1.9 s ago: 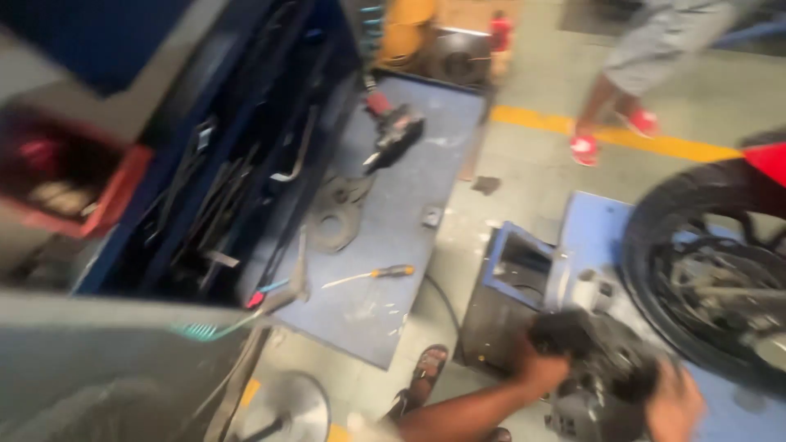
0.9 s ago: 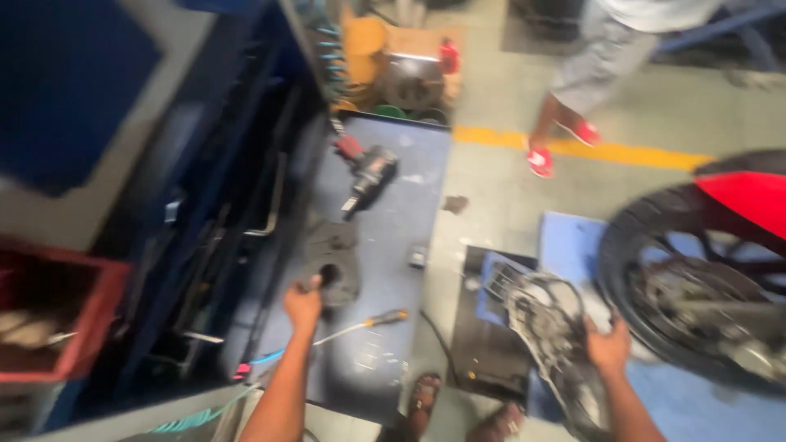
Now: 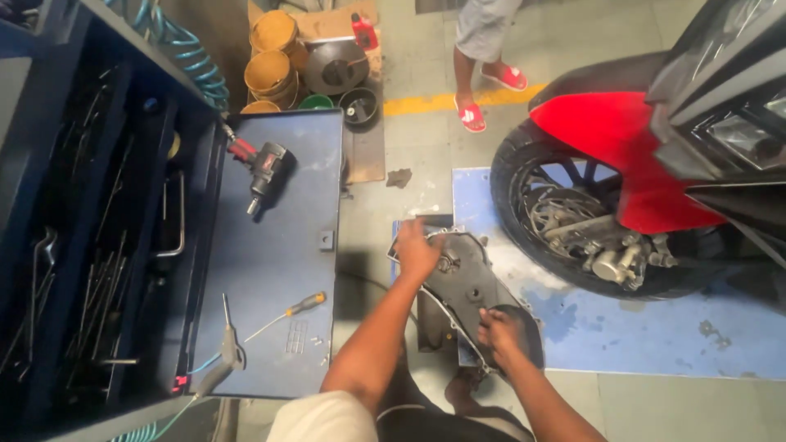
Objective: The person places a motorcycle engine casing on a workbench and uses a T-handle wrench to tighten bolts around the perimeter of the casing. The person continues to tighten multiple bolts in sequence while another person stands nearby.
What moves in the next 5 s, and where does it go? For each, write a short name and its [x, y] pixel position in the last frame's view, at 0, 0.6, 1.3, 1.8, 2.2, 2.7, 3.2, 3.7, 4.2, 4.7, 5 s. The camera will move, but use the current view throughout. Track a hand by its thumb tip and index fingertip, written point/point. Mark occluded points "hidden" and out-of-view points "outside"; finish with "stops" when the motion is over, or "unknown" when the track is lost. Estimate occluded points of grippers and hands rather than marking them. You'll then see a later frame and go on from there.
motorcycle engine casing: [473, 295] [458, 288] [457, 296] [454, 293] [458, 293] [455, 290] [455, 291] [464, 295] [470, 294] [449, 270] [449, 270]
dark gray cover plate with round hole: [464, 280] [447, 269] [443, 275] [440, 272] [443, 270] [443, 270] [443, 273] [451, 277] [458, 278] [440, 260] [440, 260]
left hand: [443, 241]/[423, 223] [436, 283]/[419, 287] [442, 284]/[425, 297] [445, 285]/[427, 308] [442, 280]/[428, 303] [421, 265]/[417, 293] [423, 271]/[417, 301] [438, 292]/[439, 302] [445, 294]/[447, 302] [430, 302]/[456, 306] [364, 305]/[397, 316]
right hand: [482, 311]/[489, 316] [452, 302]/[464, 276] [465, 289]/[480, 285] [452, 276]/[476, 278] [466, 280]/[482, 285] [446, 247]/[460, 258] [443, 251]/[461, 255] [479, 266]/[487, 273] [497, 274]/[511, 260] [434, 301]/[439, 277] [386, 296]/[389, 276]

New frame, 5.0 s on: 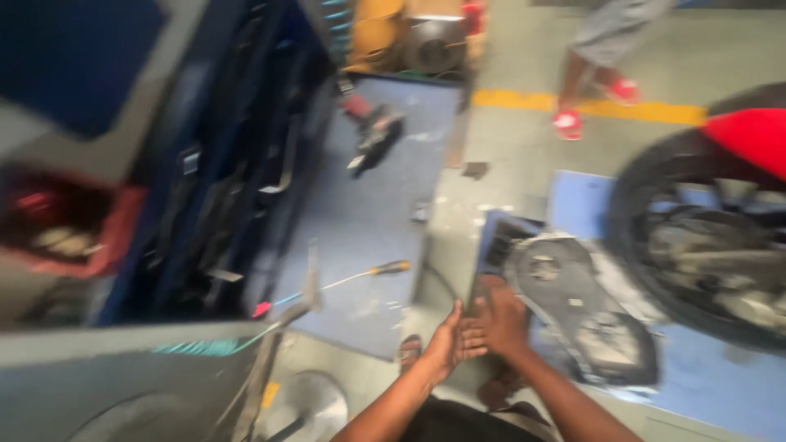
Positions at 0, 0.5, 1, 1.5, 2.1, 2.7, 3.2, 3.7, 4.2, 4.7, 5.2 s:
T-handle wrench: [225, 275] [225, 275] [225, 275] [225, 275] [225, 275] [225, 275] [225, 275] [268, 249] [306, 226] outside outside
handful of small bolts: [394, 306] [394, 306] [392, 290] [403, 279] [399, 294] [372, 311] [385, 293] [435, 324] [496, 361] [571, 407] [579, 339]
left hand: [455, 302]/[484, 321] [340, 314]/[340, 309] [325, 286]/[326, 278] [311, 260]/[315, 257] [409, 286]/[415, 292] [380, 295]/[387, 297] [397, 280]/[403, 285] [263, 229]/[258, 217] [308, 249]/[305, 242] [569, 377]/[573, 378] [585, 331]/[577, 342]
right hand: [483, 299]/[488, 279] [421, 301]/[423, 289] [414, 326]/[401, 291] [419, 297]/[409, 293] [427, 306]/[426, 293] [435, 303]/[433, 296] [387, 305]/[395, 293] [490, 339]/[492, 332] [442, 386]/[470, 356] outside outside

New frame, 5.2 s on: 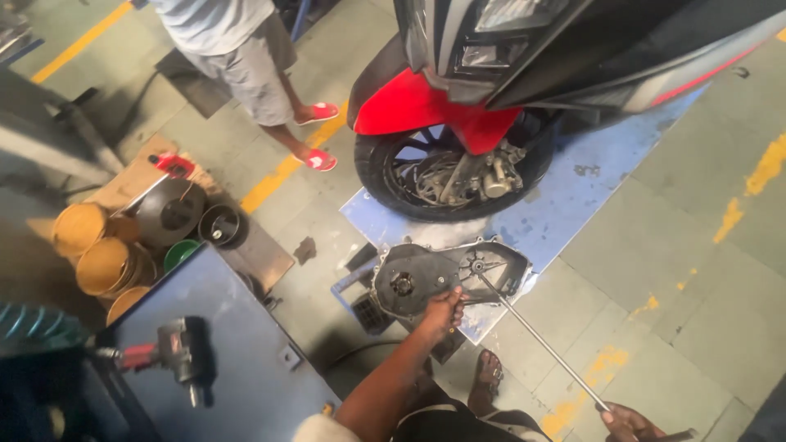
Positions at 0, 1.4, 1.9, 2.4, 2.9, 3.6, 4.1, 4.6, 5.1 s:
T-handle wrench: [553, 354] [503, 351] [487, 332] [480, 290] [474, 294] [481, 293] [475, 289] [470, 293] [478, 292]
handful of small bolts: [457, 309] [455, 305] [459, 298] [490, 320] [498, 318] hidden hidden hidden hidden
left hand: [460, 289]/[467, 298] [451, 286]/[459, 286] [454, 283]/[462, 281] [478, 289]/[489, 300] [497, 293]/[495, 301] [511, 296]/[507, 303] stops
right hand: [600, 417]/[601, 406] [552, 409]/[557, 401] [529, 388]/[534, 372] [523, 314]/[517, 324] [526, 323]/[530, 320] [536, 323]/[540, 343] [518, 325]/[529, 340] [504, 324]/[519, 319] [549, 312]/[560, 338]

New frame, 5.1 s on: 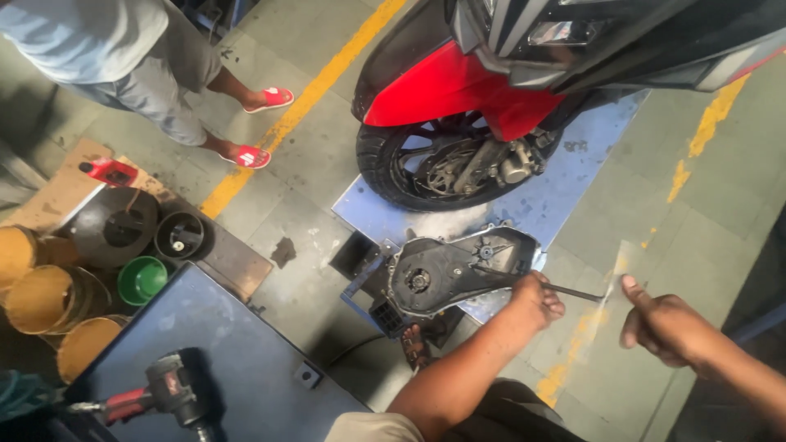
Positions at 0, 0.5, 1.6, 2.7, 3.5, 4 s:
T-handle wrench: [550, 287] [554, 287] [556, 295] [550, 318] [515, 320] [499, 289]
handful of small bolts: hidden hidden hidden [435, 280] [445, 275] [444, 266]
left hand: [545, 280]/[542, 284] [547, 277]/[546, 282] [548, 282]/[549, 290] [430, 269]/[433, 260] [433, 262]/[440, 257] [437, 260]/[444, 255]
right hand: [626, 298]/[634, 322] [609, 320]/[608, 288] [617, 334]/[633, 288] [598, 347]/[596, 341] [551, 364]/[545, 336] [520, 318]/[512, 299]

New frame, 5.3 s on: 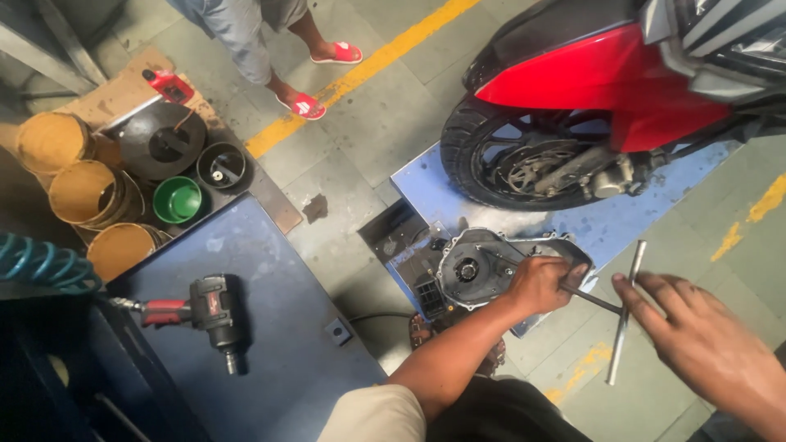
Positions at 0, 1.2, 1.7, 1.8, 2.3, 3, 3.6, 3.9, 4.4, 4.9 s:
left hand: [582, 267]/[561, 280] [583, 283]/[580, 280] [584, 273]/[567, 282] [584, 277]/[573, 282] [575, 284]/[577, 278] [596, 282]/[581, 291] [588, 276]/[573, 286] [581, 280]/[569, 286] [579, 277]/[564, 287] [578, 274]/[562, 285]
right hand: [639, 317]/[628, 286] [634, 327]/[615, 284] [640, 334]/[604, 289] [634, 318]/[619, 285] [645, 333]/[602, 289] [626, 303]/[621, 290] [617, 314]/[627, 312] [642, 305]/[648, 326] [625, 305]/[633, 308] [629, 325]/[644, 322]

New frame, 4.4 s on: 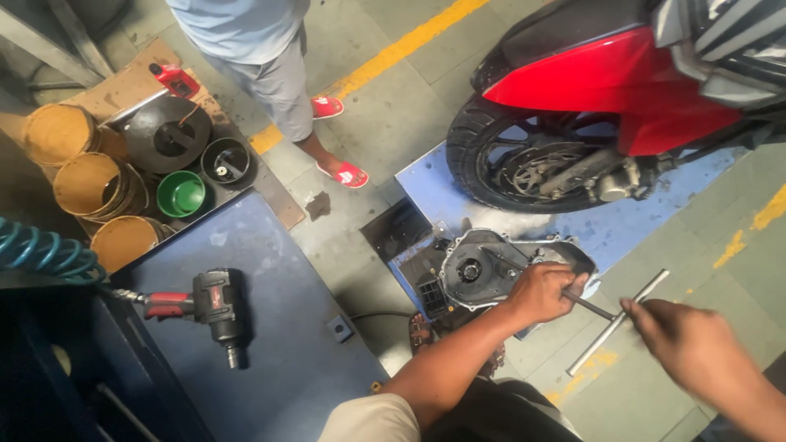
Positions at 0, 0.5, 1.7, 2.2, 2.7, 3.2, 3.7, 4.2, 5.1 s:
T-handle wrench: [560, 290] [565, 291] [589, 352] [586, 386] [582, 384] [579, 382] [564, 368] [583, 353] [588, 349]
handful of small bolts: hidden hidden [476, 310] [490, 320] [499, 326] [496, 323] [501, 319] hidden hidden
left hand: [584, 279]/[569, 288] [584, 276]/[567, 286] [484, 292]/[487, 302] [490, 295]/[500, 303] [497, 302]/[505, 312] [493, 300]/[503, 308] [491, 302]/[504, 305] [577, 355]/[577, 335] [604, 334]/[586, 341]
right hand: [631, 308]/[638, 311] [634, 328]/[649, 325] [653, 396]/[639, 397] outside/[642, 434] outside/[647, 425] outside/[638, 423] [614, 424]/[610, 399] [613, 378]/[597, 377] [632, 390]/[634, 394]

